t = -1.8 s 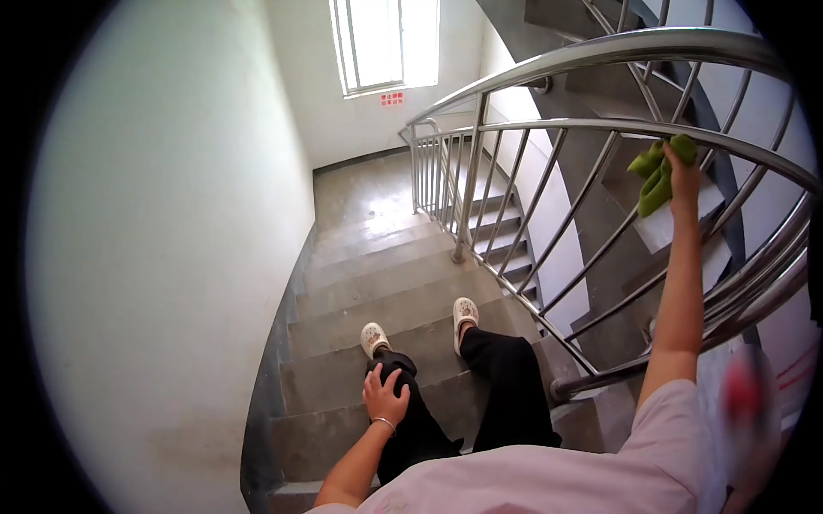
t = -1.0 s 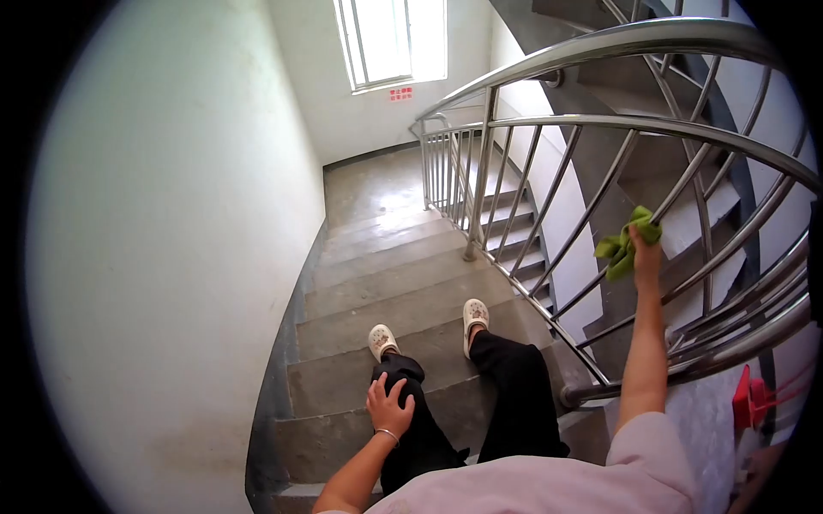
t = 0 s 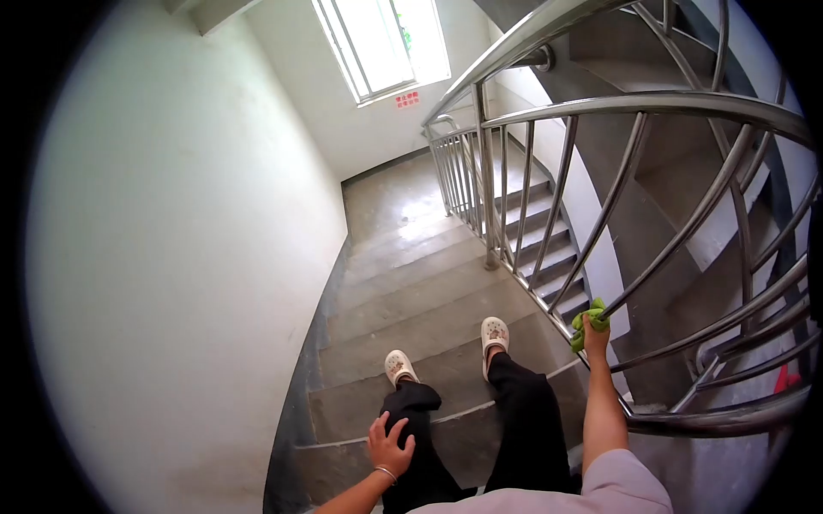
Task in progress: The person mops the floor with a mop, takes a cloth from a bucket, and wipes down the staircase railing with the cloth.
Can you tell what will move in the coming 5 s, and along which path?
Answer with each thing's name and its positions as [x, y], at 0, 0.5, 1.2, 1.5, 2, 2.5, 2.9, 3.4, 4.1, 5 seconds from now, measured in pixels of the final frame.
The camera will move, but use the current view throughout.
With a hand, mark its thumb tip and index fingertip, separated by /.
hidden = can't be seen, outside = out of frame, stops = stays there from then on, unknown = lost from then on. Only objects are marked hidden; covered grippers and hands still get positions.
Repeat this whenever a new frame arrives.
green cloth: [588, 323] [582, 333] [582, 352] [583, 399] [603, 395] [599, 378] [609, 388] [609, 387] [595, 384] [595, 403]
right hand: [584, 315]/[589, 313] [571, 339]/[580, 337] [585, 360]/[590, 352] [595, 396]/[596, 395] [601, 417]/[620, 400] [599, 388]/[603, 388] [608, 399]/[618, 385] [617, 392]/[619, 390] [597, 382]/[610, 375] [600, 386]/[605, 385]

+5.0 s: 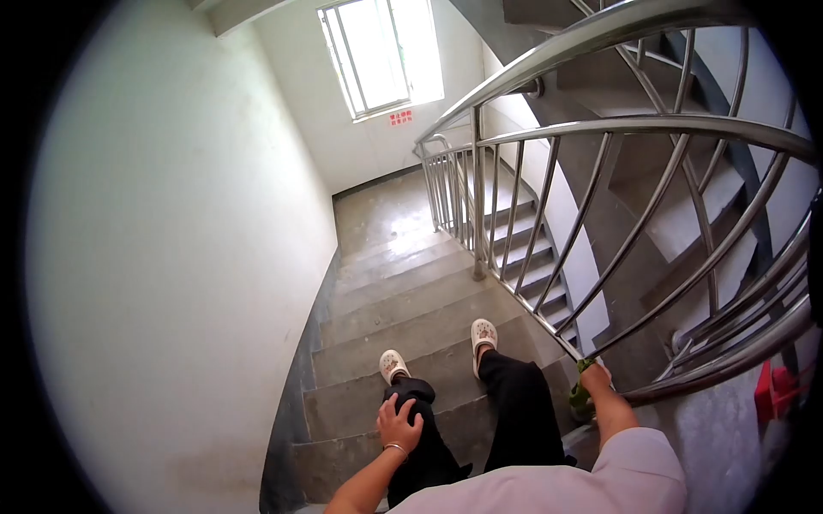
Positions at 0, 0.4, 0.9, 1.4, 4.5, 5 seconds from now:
green cloth: [581, 389] [597, 392] [590, 384] [581, 386] [688, 355] hidden
right hand: [584, 373]/[589, 373] [601, 388]/[605, 383] [593, 381]/[598, 375] [582, 372]/[585, 370] [686, 342]/[692, 338] unknown

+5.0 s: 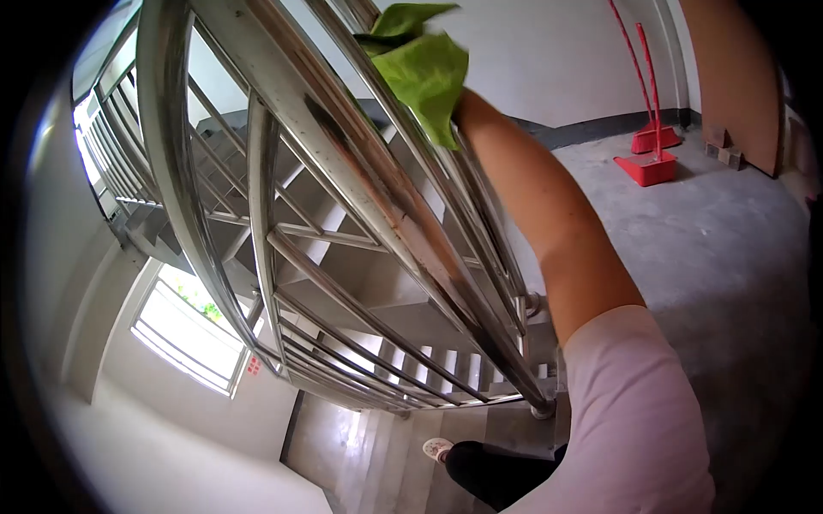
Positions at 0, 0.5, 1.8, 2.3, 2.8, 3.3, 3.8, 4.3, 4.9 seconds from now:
green cloth: hidden hidden [270, 270] [287, 341] [293, 282] [319, 189] [301, 271] [302, 344] [296, 340]

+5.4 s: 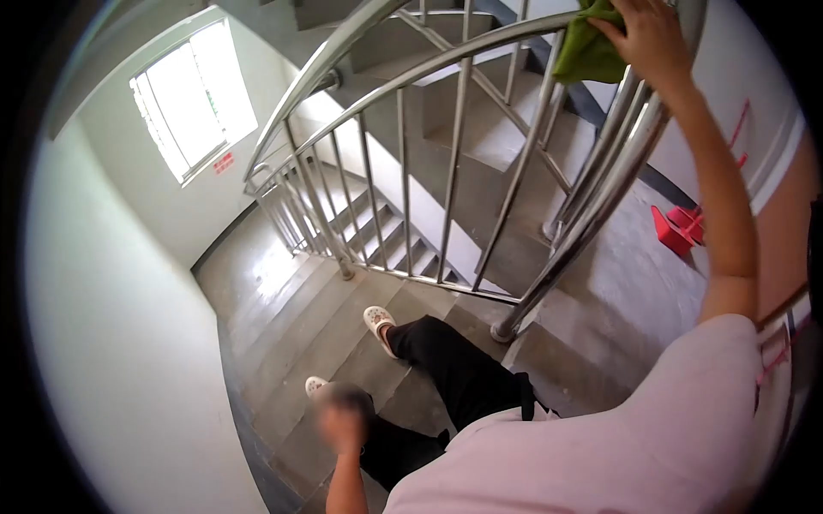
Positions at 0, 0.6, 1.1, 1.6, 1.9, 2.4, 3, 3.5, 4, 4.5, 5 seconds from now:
green cloth: [590, 49] [498, 193] [477, 270] [473, 102] [450, 137] [441, 282] [441, 177] [437, 180] [457, 230] [387, 115] [403, 243]
right hand: [600, 32]/outside [501, 193]/[519, 190] [478, 266]/[484, 265] [469, 101]/[492, 88] [446, 137]/[449, 137] [436, 279]/[440, 276] [446, 167]/[452, 158] [442, 167]/[445, 164] [444, 226]/[449, 219] [385, 106]/[391, 106] [399, 233]/[403, 232]

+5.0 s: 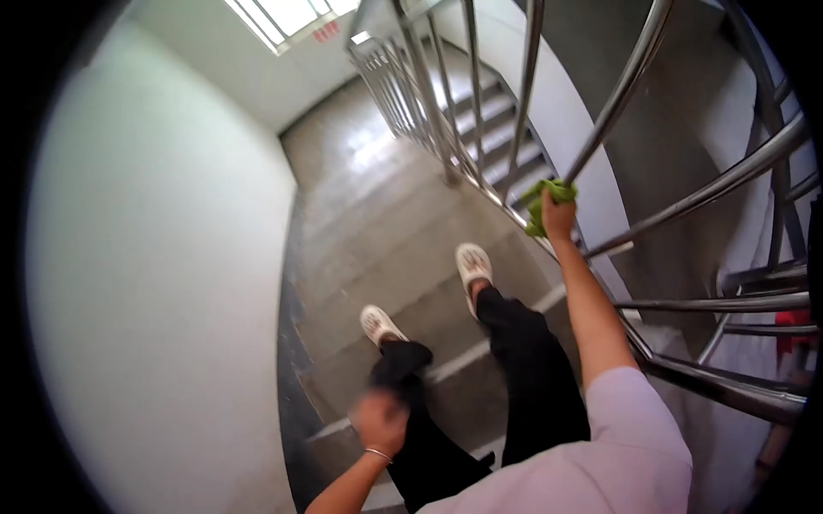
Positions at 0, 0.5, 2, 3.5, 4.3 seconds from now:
green cloth: [547, 202] [553, 236] [641, 344] [567, 268] [649, 285]
right hand: [546, 186]/[551, 185] [551, 226]/[556, 225] [628, 358]/[640, 341] [572, 275]/[578, 269] [623, 291]/[624, 283]

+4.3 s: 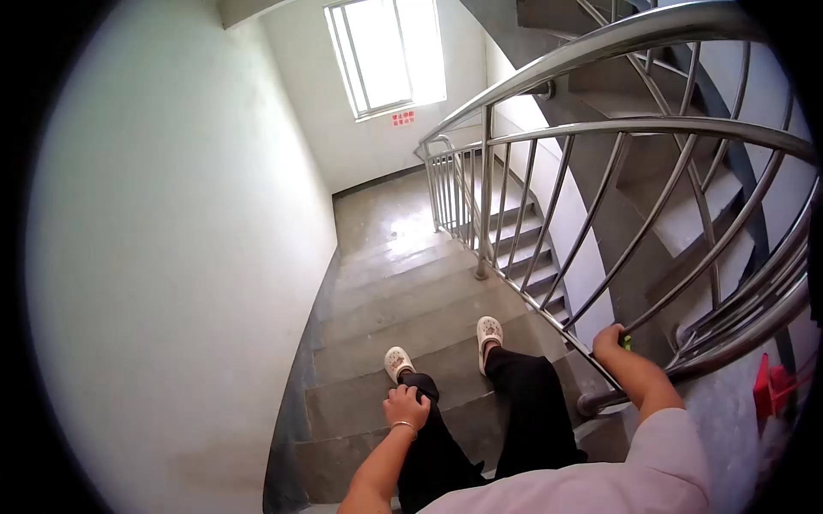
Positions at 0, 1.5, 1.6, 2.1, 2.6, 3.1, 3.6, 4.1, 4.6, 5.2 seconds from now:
green cloth: [625, 341] [634, 333] [628, 334] [589, 341] [684, 393] [645, 391] [657, 391] [701, 370] [667, 360] [659, 363]
left hand: [423, 397]/[416, 391] [410, 397]/[405, 392] [410, 398]/[404, 392] [402, 402]/[396, 395] [415, 395]/[409, 389] [414, 394]/[409, 388] [424, 391]/[419, 385] [418, 396]/[413, 391] stops
right hand: [605, 345]/[606, 341] [630, 332]/[636, 318] [626, 332]/[633, 318] [599, 347]/[599, 345] [700, 397]/[711, 387] [635, 383]/[648, 385] [669, 380]/[683, 374] [711, 376]/[707, 364] [693, 356]/[684, 348] [688, 353]/[680, 354]

